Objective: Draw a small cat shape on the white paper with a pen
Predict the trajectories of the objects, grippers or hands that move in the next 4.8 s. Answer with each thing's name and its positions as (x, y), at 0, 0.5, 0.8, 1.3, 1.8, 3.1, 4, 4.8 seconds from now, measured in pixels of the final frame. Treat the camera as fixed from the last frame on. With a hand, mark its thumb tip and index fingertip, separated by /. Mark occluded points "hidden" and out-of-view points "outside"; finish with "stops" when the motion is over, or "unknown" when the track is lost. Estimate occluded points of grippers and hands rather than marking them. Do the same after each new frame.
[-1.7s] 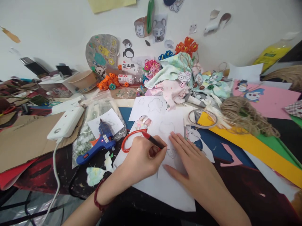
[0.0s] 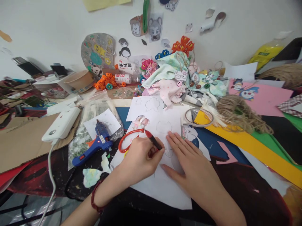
red and black pen: (155, 142) (156, 142) (157, 142) (158, 144) (154, 140) (171, 136) (172, 136) (172, 138)
left hand: (165, 150)/(166, 153) (166, 151)/(166, 154) (167, 151)/(168, 155) (169, 152)/(168, 155) (165, 148)/(165, 151) (181, 148)/(173, 155) (179, 149)/(173, 155) (178, 148)/(169, 155)
right hand: (163, 162)/(165, 137) (164, 163)/(166, 137) (164, 163)/(166, 137) (164, 162)/(166, 137) (163, 163)/(167, 136) (172, 161)/(172, 137) stops

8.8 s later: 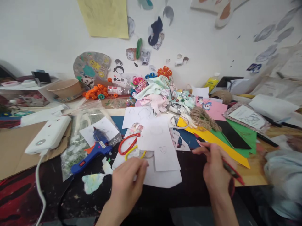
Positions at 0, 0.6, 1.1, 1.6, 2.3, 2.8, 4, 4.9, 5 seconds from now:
red and black pen: (219, 159) (220, 157) (215, 160) (215, 165) (182, 134) (181, 138) stops
right hand: (212, 145)/(201, 146) (208, 147)/(210, 142) (194, 147)/(198, 152) (189, 146)/(188, 146) (158, 137)/(166, 140) (159, 141)/(169, 149) stops

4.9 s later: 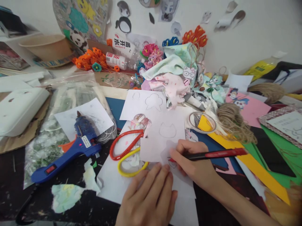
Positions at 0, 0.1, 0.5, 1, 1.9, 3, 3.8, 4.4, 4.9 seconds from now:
red and black pen: (207, 156) (207, 155) (207, 155) (206, 154) (206, 154) (232, 161) (221, 158) (211, 158) (209, 158)
right hand: (170, 150)/(182, 164) (170, 149)/(182, 163) (170, 149)/(182, 163) (171, 150)/(182, 165) (170, 149)/(181, 163) (184, 136)/(190, 139) (179, 143)/(190, 163) (172, 149)/(184, 165) (171, 148)/(183, 164)

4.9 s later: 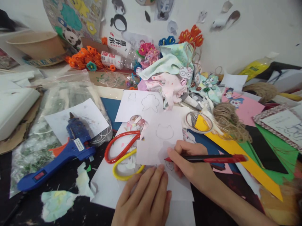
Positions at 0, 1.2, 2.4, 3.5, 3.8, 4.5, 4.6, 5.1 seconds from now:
red and black pen: (206, 159) (205, 158) (221, 162) (204, 159) (203, 159) (223, 158) (226, 161) (222, 164)
right hand: (168, 149)/(180, 165) (167, 150)/(179, 167) (175, 143)/(184, 164) (166, 149)/(179, 165) (167, 150)/(179, 166) (181, 147)/(191, 166) (182, 149)/(193, 167) (180, 150)/(190, 169)

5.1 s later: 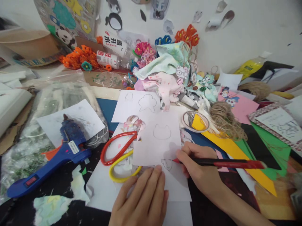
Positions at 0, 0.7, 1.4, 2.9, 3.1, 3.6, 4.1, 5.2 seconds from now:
red and black pen: (218, 163) (218, 161) (220, 162) (219, 164) (219, 164) (219, 165) (222, 165) (202, 157)
right hand: (177, 150)/(187, 168) (178, 148)/(186, 166) (179, 149)/(186, 166) (178, 151)/(188, 171) (178, 151)/(187, 171) (178, 152)/(188, 170) (178, 151)/(188, 171) (167, 150)/(177, 167)

